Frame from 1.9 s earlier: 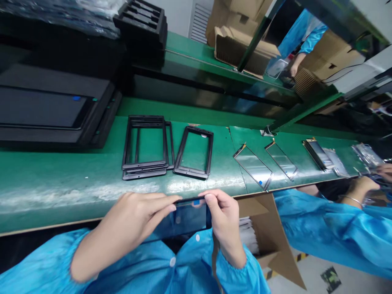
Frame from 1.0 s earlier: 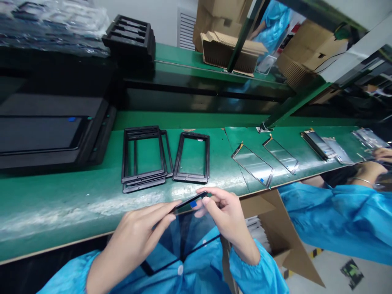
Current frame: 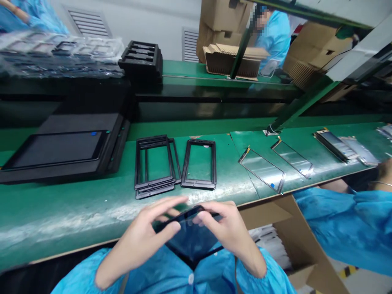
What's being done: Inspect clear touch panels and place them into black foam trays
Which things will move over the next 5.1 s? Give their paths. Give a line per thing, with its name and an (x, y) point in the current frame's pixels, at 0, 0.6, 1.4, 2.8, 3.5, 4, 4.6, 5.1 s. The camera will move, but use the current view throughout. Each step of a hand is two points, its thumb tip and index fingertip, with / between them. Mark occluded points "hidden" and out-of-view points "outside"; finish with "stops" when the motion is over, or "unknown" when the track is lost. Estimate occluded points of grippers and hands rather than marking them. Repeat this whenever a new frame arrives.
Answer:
clear touch panel with black border: (193, 235) (191, 220) (202, 197) (209, 205) (209, 204) (210, 203) (204, 208) (195, 224)
left hand: (181, 218)/(186, 198) (162, 202)/(159, 191) (187, 207)/(189, 194) (193, 226)/(196, 203) (191, 229)/(198, 207) (192, 230)/(196, 206) (192, 241)/(197, 203) (188, 211)/(188, 181)
right hand: (197, 210)/(192, 218) (225, 202)/(223, 196) (215, 200)/(225, 180) (217, 203)/(227, 182) (218, 203)/(228, 182) (218, 203)/(229, 181) (213, 200)/(222, 181) (207, 215)/(215, 190)

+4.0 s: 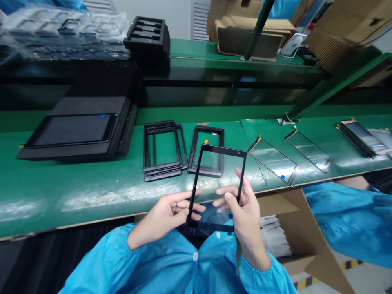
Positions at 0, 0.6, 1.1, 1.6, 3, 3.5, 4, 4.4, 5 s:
clear touch panel with black border: (216, 189) (208, 194) (198, 210) (215, 192) (208, 197) (198, 204) (181, 225) (164, 224) (166, 233)
left hand: (198, 213)/(201, 191) (197, 224)/(203, 189) (195, 195)/(195, 167) (176, 184)/(186, 180) (146, 161)/(154, 147) (197, 184)/(208, 172) (174, 192)/(182, 186) (155, 194)/(167, 183) (159, 198)/(166, 169)
right hand: (225, 190)/(237, 170) (220, 187)/(229, 170) (213, 200)/(222, 178) (222, 197)/(224, 186) (215, 204)/(214, 195) (204, 210)/(202, 201) (191, 221)/(189, 211) (204, 199)/(202, 187) (199, 205)/(195, 194)

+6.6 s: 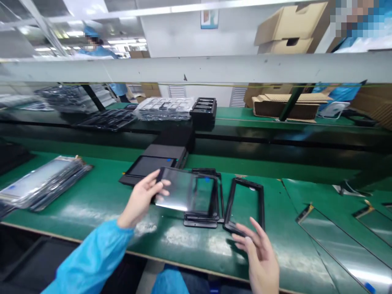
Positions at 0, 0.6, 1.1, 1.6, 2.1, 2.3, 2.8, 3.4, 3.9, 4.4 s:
clear touch panel with black border: (185, 192) (162, 148) stops
clear touch panel with black border: (346, 249) (346, 249) (337, 266) (303, 277) (255, 292) (254, 293) (252, 285) (250, 281) (254, 293) outside
black plastic tablet frame: (203, 194) (203, 194) (202, 191) (233, 238) (249, 280) (247, 278) (248, 280) (248, 281) (248, 292) outside
left hand: (166, 182)/(161, 170) (164, 138)/(162, 136) (198, 163)/(196, 161) (209, 194)/(209, 181) (227, 234)/(228, 216) (227, 234)/(228, 216) (228, 238)/(229, 219) (228, 237)/(228, 216) (229, 245)/(230, 227) (223, 246)/(224, 230)
right hand: (249, 235)/(250, 221) (263, 243)/(258, 234) (312, 285)/(314, 262) unknown

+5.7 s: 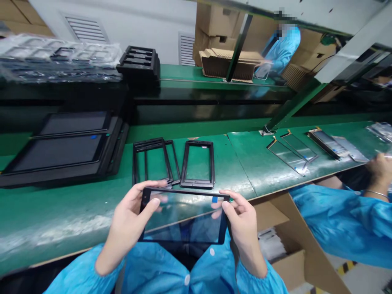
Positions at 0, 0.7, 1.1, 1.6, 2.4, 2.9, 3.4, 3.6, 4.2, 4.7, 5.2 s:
clear touch panel with black border: (184, 216) (178, 234) (187, 232) (191, 234) (190, 216) (208, 202) (210, 205) (210, 200) (205, 197) (195, 216) (210, 199)
black plastic tablet frame: (184, 216) (178, 234) (187, 232) (191, 234) (190, 216) (208, 202) (210, 205) (210, 200) (205, 197) (194, 216) (210, 199)
left hand: (162, 196)/(160, 182) (188, 205)/(199, 199) (179, 201)/(185, 192) (181, 209)/(186, 190) (166, 196)/(163, 185) (188, 214)/(192, 203) (189, 223)/(195, 207) (191, 228)/(197, 204) (181, 234)/(192, 196) (184, 197)/(187, 172) (172, 193)/(180, 192)
right hand: (222, 198)/(218, 191) (206, 205)/(198, 197) (218, 192)/(207, 198) (210, 198)/(202, 208) (231, 198)/(226, 189) (217, 196)/(230, 179) (219, 199)/(234, 180) (219, 195)/(232, 177) (213, 192)/(226, 175) (206, 204)/(218, 184) (219, 204)/(222, 194)

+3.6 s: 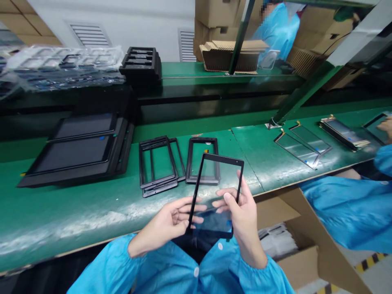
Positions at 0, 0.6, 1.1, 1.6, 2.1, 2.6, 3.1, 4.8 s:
clear touch panel with black border: (216, 196) (210, 193) (200, 212) (215, 195) (216, 202) (213, 205) (207, 206) hidden
black plastic tablet frame: (216, 196) (210, 193) (199, 212) (215, 195) (216, 202) (213, 205) (207, 206) hidden
left hand: (197, 223)/(202, 200) (188, 229)/(198, 192) (188, 193)/(191, 168) (177, 190)/(185, 189) (177, 193)/(184, 190) (181, 195)/(190, 181) (185, 198)/(195, 187) unknown
right hand: (224, 190)/(237, 173) (218, 188)/(231, 171) (211, 200)/(223, 180) (224, 200)/(228, 189) (223, 210)/(226, 201) (222, 212)/(224, 204) (212, 211)/(211, 203) unknown

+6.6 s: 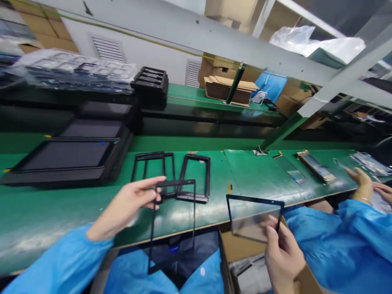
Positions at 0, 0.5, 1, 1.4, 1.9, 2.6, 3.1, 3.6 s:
clear touch panel with black border: (254, 219) (194, 244) (190, 235) (188, 235) (188, 232) (185, 246) (184, 242) (185, 227)
black plastic tablet frame: (173, 225) (182, 226) (190, 231) (191, 234) (192, 233) (186, 249) (185, 244) (185, 229)
left hand: (161, 191)/(163, 178) (167, 205)/(171, 189) (170, 207)/(173, 190) (170, 207)/(173, 190) (171, 205)/(174, 187) (171, 220)/(175, 205) (180, 233)/(189, 204) (162, 209)/(162, 193)
right hand: (264, 226)/(266, 214) (206, 228)/(211, 210) (204, 229)/(213, 210) (203, 229)/(213, 209) (201, 228)/(211, 209) (211, 207)/(207, 207) (193, 213)/(193, 206) (223, 208)/(216, 217)

